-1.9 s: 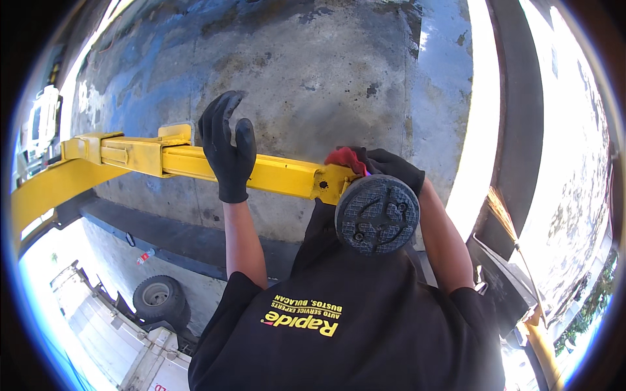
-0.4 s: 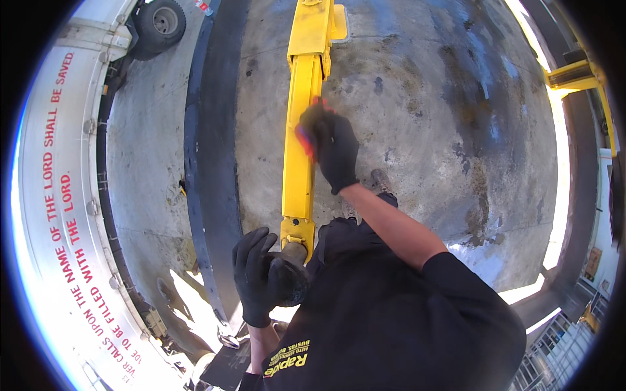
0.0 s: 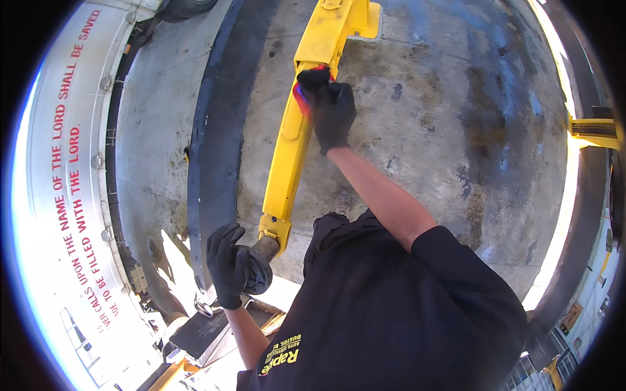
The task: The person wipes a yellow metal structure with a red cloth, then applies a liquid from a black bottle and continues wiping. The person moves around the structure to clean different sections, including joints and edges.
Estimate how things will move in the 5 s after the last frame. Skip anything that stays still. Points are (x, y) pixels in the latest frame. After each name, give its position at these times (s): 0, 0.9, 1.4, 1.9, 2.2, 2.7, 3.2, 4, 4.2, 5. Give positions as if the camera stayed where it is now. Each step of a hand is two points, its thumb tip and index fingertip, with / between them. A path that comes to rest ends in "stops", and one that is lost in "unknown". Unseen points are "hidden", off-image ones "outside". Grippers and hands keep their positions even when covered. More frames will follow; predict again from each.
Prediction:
red and black cloth: (309, 90) (302, 128) (305, 112) (307, 127) (287, 113) (335, 4) (338, 5) (331, 23) stops
left hand: (241, 247)/(239, 231) (284, 144)/(256, 126) (277, 113)/(282, 116) (309, 131)/(293, 124) (289, 95)/(263, 100) (349, 9)/(315, 1) (350, 18)/outside (343, 36)/(310, 17) (341, 37)/(310, 17) (337, 31)/(309, 14)
right hand: (320, 98)/(323, 99) (318, 124)/(318, 114) outside unknown

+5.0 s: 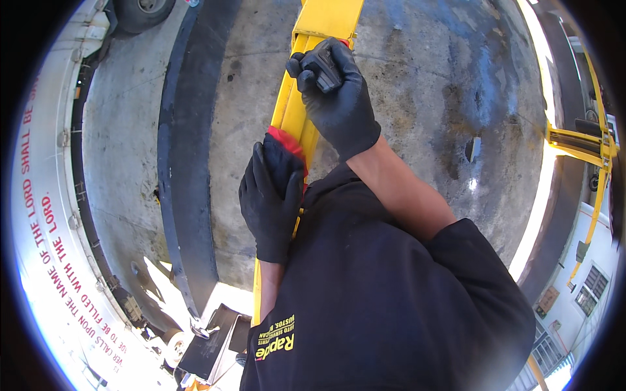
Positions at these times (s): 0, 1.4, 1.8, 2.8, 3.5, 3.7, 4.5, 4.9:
red and black cloth: (284, 156) (274, 189) (270, 196) stops
black bottle with red nozzle: (323, 65) (315, 82) (297, 74) (304, 46) (309, 40) (310, 40) (314, 40) (320, 57)
left hand: (295, 172)/(258, 147) (284, 208)/(256, 188) (281, 212)/(254, 194) (284, 210)/(256, 194) (282, 210)/(255, 194) stops
right hand: (341, 46)/(317, 51) (338, 65)/(324, 71) (318, 69)/(306, 63) (323, 23)/(292, 31) (322, 23)/(295, 32) (320, 20)/(294, 33) (329, 26)/(299, 33) (345, 37)/(313, 54)

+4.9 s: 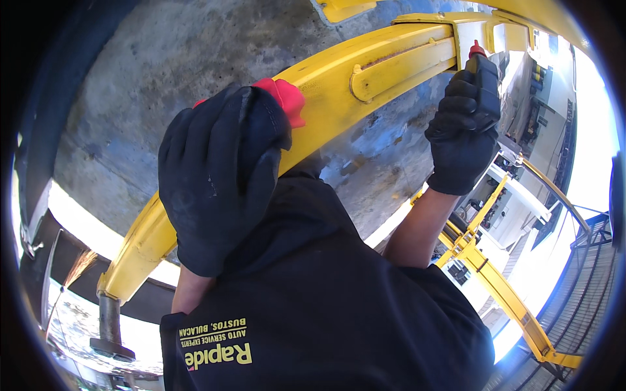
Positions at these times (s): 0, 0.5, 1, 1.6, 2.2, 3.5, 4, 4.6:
red and black cloth: (270, 110) (261, 110) (255, 107) (164, 166) (147, 192) (108, 253) (113, 252) (131, 284)
black bottle with red nozzle: (482, 86) (425, 97) (450, 78) (454, 83) (271, 240) (185, 192) (196, 192) (197, 306)
left hand: (255, 146)/(248, 94) (250, 141)/(240, 92) (243, 134)/(235, 91) (160, 188)/(154, 166) (153, 212)/(142, 196) (115, 269)/(103, 252) (119, 264)/(102, 247) (137, 289)/(131, 285)
right hand: (492, 94)/(470, 69) (444, 110)/(421, 89) (465, 85)/(464, 64) (471, 89)/(460, 65) (274, 252)/(263, 232) (229, 192)/(198, 182) (234, 178)/(205, 184) (203, 318)/(189, 291)

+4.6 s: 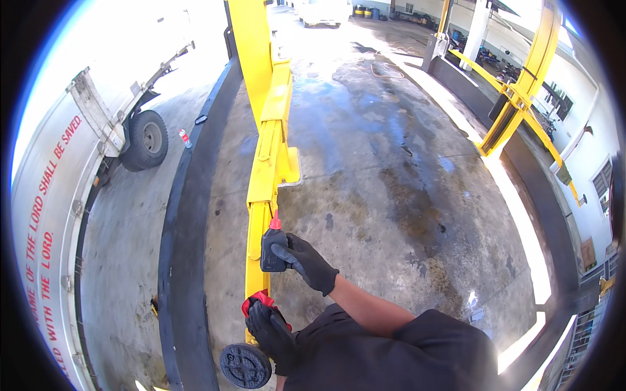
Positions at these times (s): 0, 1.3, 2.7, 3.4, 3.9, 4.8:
red and black cloth: (260, 306) (153, 374) (171, 349) (179, 360) (180, 356) (183, 350)
black bottle with red nozzle: (274, 246) (271, 238) (275, 203) (259, 209) (269, 207) (287, 219)
left hand: (270, 316)/(259, 303) (163, 388)/(144, 377) (174, 365)/(161, 351) (178, 375)/(171, 361) (174, 369)/(176, 355) (174, 360)/(178, 348)
right hand: (276, 246)/(267, 243) (265, 238)/(275, 239) (266, 198)/(269, 205) (248, 211)/(262, 214) (262, 200)/(260, 206) (286, 219)/(284, 221)

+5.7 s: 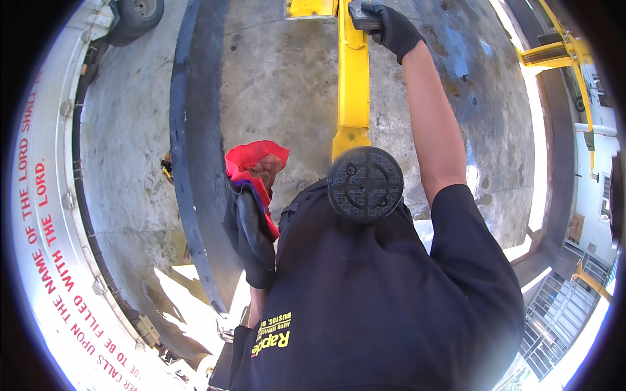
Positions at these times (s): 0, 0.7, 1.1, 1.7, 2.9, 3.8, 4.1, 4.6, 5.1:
red and black cloth: (255, 176) (245, 180) (246, 188) (251, 175) (318, 179) outside outside outside outside
black bottle with red nozzle: (364, 16) (350, 8) (377, 20) (277, 187) (329, 159) outside outside outside outside
yellow telescopic lift arm with round pad: (353, 47) (353, 47) (353, 47) (353, 47) (397, 54) outside outside outside outside
left hand: (246, 206)/(241, 185) (236, 202)/(241, 185) (233, 209)/(238, 189) (269, 209)/(271, 180) (342, 171)/(335, 148) outside outside outside outside
right hand: (367, 4)/(362, 12) outside (384, 14)/(375, 15) (285, 216)/(290, 171) (371, 165)/(384, 145) (376, 12)/(378, 7) outside (412, 12)/outside outside

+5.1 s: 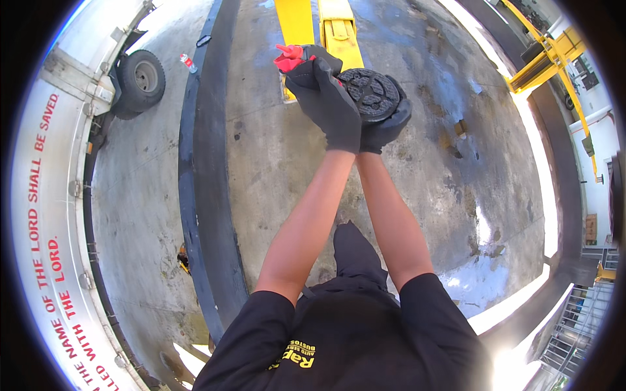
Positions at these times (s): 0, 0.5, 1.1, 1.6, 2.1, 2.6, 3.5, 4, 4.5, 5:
red and black cloth: (295, 68) (292, 22) (246, 288) (253, 309) (312, 317) (310, 254) (252, 88) (244, 290) (216, 292) (241, 258)
black bottle with red nozzle: (311, 59) (304, 14) (248, 280) (259, 303) (322, 311) (321, 246) (259, 79) (243, 282) (218, 284) (248, 250)
yellow telescopic lift arm with round pad: (345, 57) (340, 20) (341, 39) (355, 114) (354, 173) (354, 149) (340, 32) (343, 35) (354, 103) (350, 172)
left hand: (318, 64)/(310, 65) (306, 17)/(298, 19) (249, 282)/(240, 280) (263, 309)/(253, 301) (324, 323)/(319, 312) (340, 258)/(340, 250) (262, 79)/(259, 82) (243, 284)/(239, 283) (220, 291)/(216, 284) (245, 261)/(247, 255)
right hand: (407, 102)/(390, 81) (380, 43)/(362, 35) (353, 65)/(354, 55) (376, 208)/(383, 185) (366, 297)/(361, 277) (360, 267)/(353, 250) (352, 47)/(364, 39) (366, 40)/(359, 35) (375, 197)/(376, 183) (355, 328)/(349, 320)

